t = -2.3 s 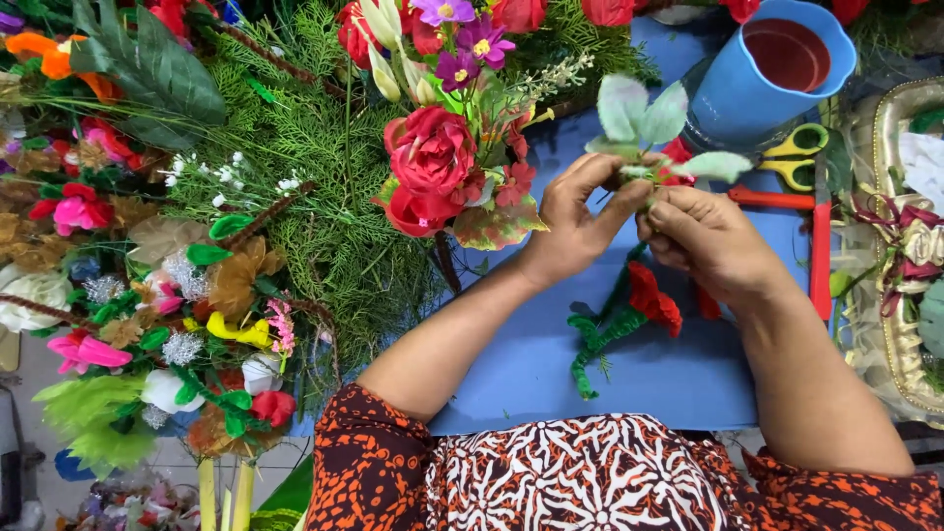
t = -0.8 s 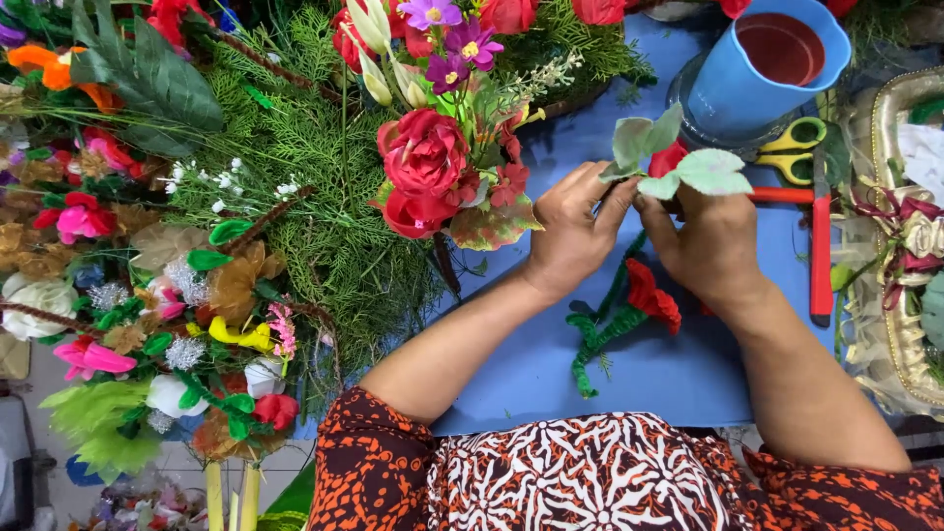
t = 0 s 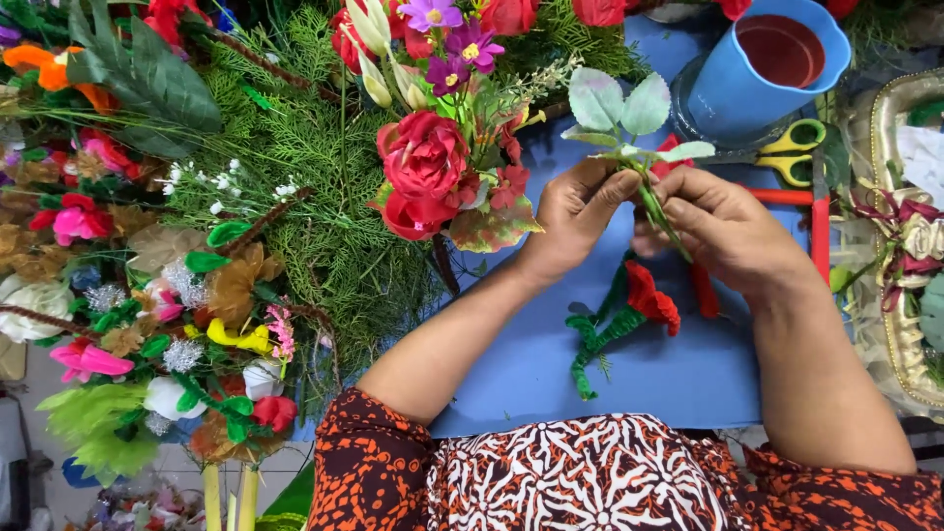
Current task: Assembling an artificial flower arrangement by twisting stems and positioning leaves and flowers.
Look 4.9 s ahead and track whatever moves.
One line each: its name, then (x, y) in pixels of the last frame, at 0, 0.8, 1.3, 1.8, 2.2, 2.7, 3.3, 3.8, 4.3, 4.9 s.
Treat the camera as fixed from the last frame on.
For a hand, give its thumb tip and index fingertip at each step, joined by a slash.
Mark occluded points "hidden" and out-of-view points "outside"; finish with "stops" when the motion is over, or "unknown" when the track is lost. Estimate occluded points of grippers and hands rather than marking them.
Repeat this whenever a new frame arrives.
left hand: (632, 177)/(647, 184) (633, 178)/(602, 208) (634, 178)/(624, 193) (613, 156)/(628, 138) (627, 159)/(633, 152) (634, 173)/(640, 165) (626, 167)/(630, 173) (629, 171)/(631, 180) (623, 167)/(630, 171) (624, 175)/(620, 168)
right hand: (667, 204)/(657, 201) (643, 213)/(642, 228) (633, 218)/(631, 238) (646, 197)/(635, 217) (656, 202)/(635, 199) (652, 196)/(643, 202) (668, 192)/(655, 199) (651, 214)/(665, 195) (670, 199)/(659, 190) (651, 205)/(656, 201)

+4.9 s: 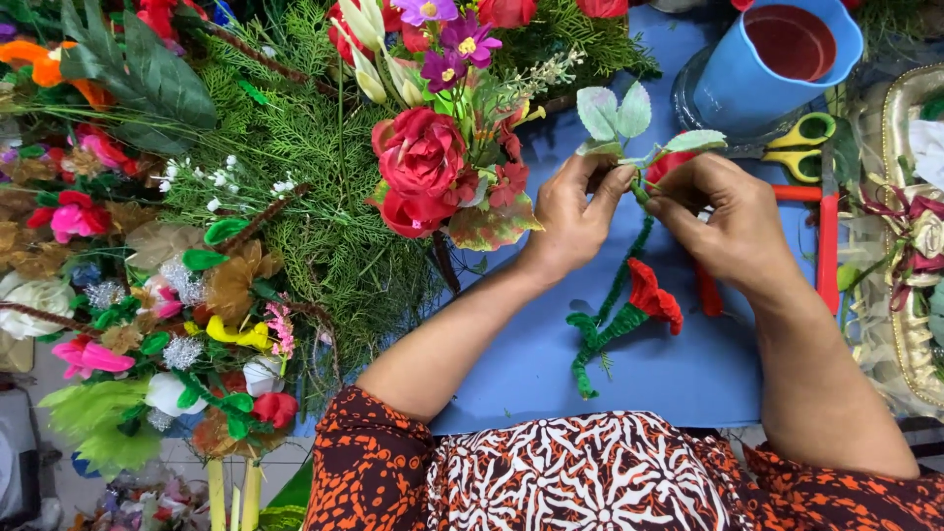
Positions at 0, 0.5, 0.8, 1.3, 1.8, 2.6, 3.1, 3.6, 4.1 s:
pale green artificial leaf sprig: (631, 148) (625, 142) (622, 139) (623, 133) (627, 132) (631, 145) (643, 158) (629, 145) (618, 133)
left hand: (626, 171)/(622, 165) (621, 167)/(621, 160) (621, 164)/(629, 168) (617, 163)/(617, 163) (628, 169)/(625, 173) (628, 172)/(635, 162) (640, 186)/(645, 174) (632, 177)/(628, 174) (616, 163)/(612, 164)
right hand: (654, 202)/(659, 198) (653, 191)/(652, 194) (676, 191)/(658, 189) (687, 190)/(690, 175) (672, 229)/(639, 213) (695, 183)/(692, 188) (692, 170)/(691, 169) (676, 167)/(687, 164) (652, 217)/(660, 167)

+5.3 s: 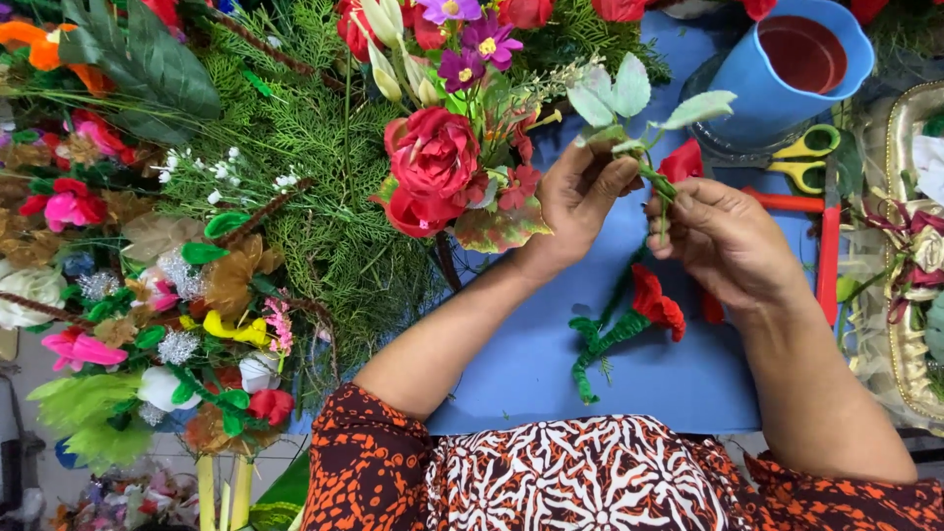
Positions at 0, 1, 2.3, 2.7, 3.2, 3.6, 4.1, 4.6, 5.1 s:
pale green artificial leaf sprig: (637, 139) (644, 155) (631, 155) (623, 146) (609, 140) (609, 149) (614, 139) (640, 164) (624, 152)
left hand: (627, 170)/(629, 150) (629, 175)/(645, 155) (622, 182)/(642, 162) (628, 175)/(638, 162) (624, 159)/(629, 160) (636, 163)/(648, 170) (632, 164)/(653, 163) (628, 179)/(630, 171) (633, 172)/(644, 156)
right hand: (679, 204)/(657, 207) (677, 202)/(666, 194) (703, 189)/(695, 197) (696, 186)/(694, 180) (708, 177)/(720, 165) (730, 168)/(743, 141) (711, 175)/(714, 166) (681, 209)/(673, 221) (639, 206)/(653, 214)

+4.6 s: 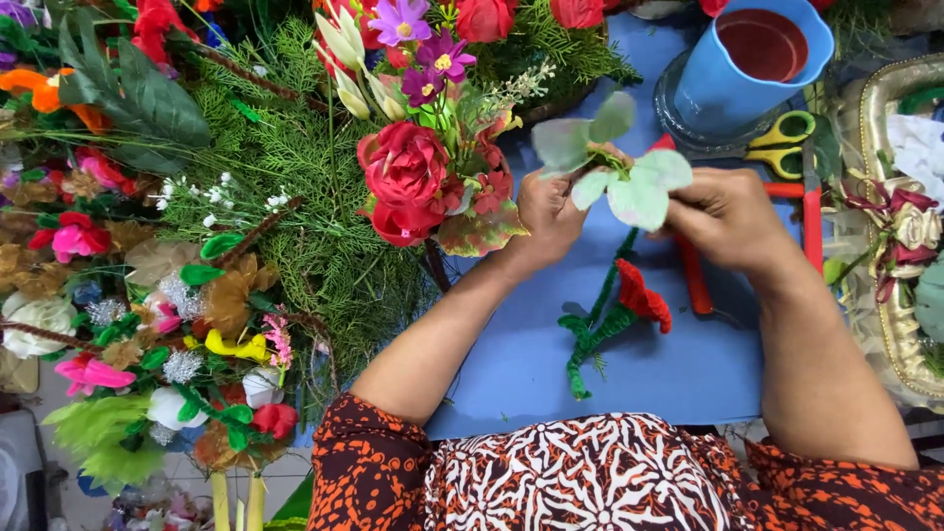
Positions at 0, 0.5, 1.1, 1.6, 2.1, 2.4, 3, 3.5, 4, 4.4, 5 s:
pale green artificial leaf sprig: (615, 162) (598, 151) (652, 149) (639, 143) (642, 153) (671, 161) (666, 159) (684, 159) (642, 141) (677, 151) (711, 141)
left hand: (604, 178)/(607, 169) (609, 171)/(618, 155) (618, 187)/(634, 161) (603, 206)/(624, 190) (611, 211)/(618, 216) (618, 211)/(644, 182) (622, 202)/(628, 215) (628, 203)/(653, 187) (619, 194)/(639, 200) (631, 200)/(646, 201) (634, 220)/(658, 210)
right hand: (659, 203)/(652, 215) (617, 204)/(632, 210) (642, 190)/(648, 157) (641, 181)/(620, 156) (674, 174)/(708, 162) (680, 162)/(673, 172) (667, 171)/(676, 174) (671, 165)/(677, 163) (656, 178)/(659, 151) (637, 195)/(640, 166) (662, 178)/(668, 178)

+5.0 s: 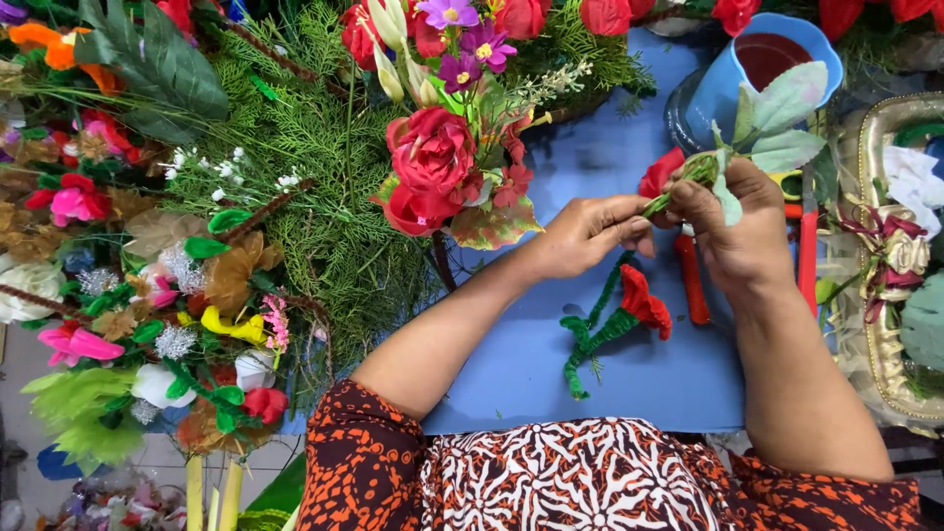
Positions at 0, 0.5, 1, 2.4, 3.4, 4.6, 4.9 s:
pale green artificial leaf sprig: (726, 153) (738, 148) (756, 128) (616, 56) (590, 44) (576, 38) (584, 56)
left hand: (645, 225)/(668, 217) (652, 225)/(671, 206) (634, 290)/(614, 215) (390, 141)/(409, 127) (392, 144)/(426, 143) (391, 142)/(436, 127) (390, 142)/(439, 134)
right hand: (676, 185)/(681, 186) (685, 176)/(699, 167) (697, 135)/(703, 135) (542, 111)/(567, 98) (543, 109)/(556, 113) (532, 106)/(556, 116) (530, 126)/(567, 144)

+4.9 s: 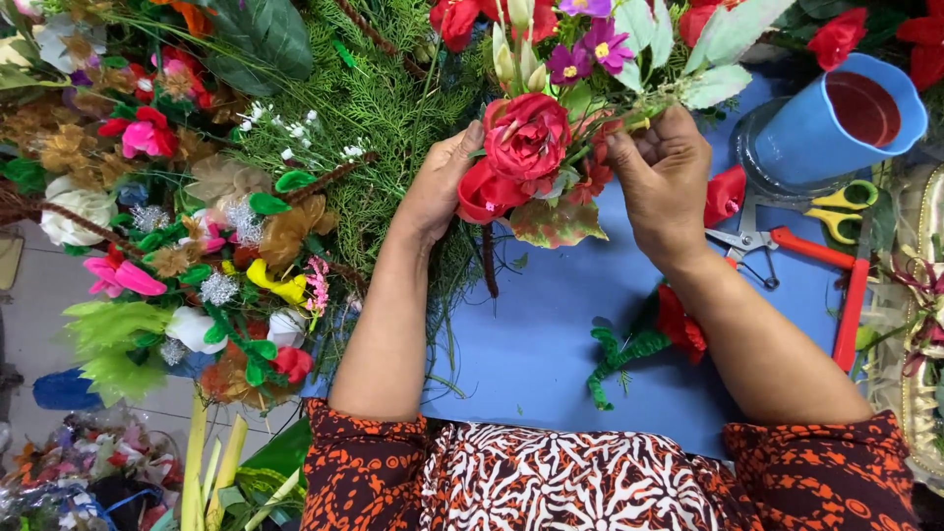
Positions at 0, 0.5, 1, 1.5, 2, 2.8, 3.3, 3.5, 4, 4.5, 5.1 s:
pale green artificial leaf sprig: (681, 71) (688, 78) (709, 71) (709, 83) (715, 83) (732, 63) (755, 78) (742, 95) (745, 104) (728, 78) (707, 88)
red and purple flower arrangement: (541, 119) (541, 122) (541, 119) (540, 122) (539, 124) (575, 133) (577, 144) (575, 153) stops
left hand: (476, 127)/(515, 126) (481, 113)/(525, 147) (478, 114)/(525, 150) (477, 123)/(523, 141) (465, 157)/(511, 122) (509, 192)/(525, 162) (519, 204)/(539, 159) (520, 210)/(536, 165) stops
right hand: (611, 132)/(646, 155) (607, 135)/(617, 143) (626, 126)/(634, 115) (623, 133)/(635, 119) (622, 126)/(629, 122) (643, 116)/(650, 126) (655, 124)/(657, 126) (647, 136)/(652, 133) (646, 139)/(653, 139) (644, 132)/(644, 145) (630, 134)/(625, 152)

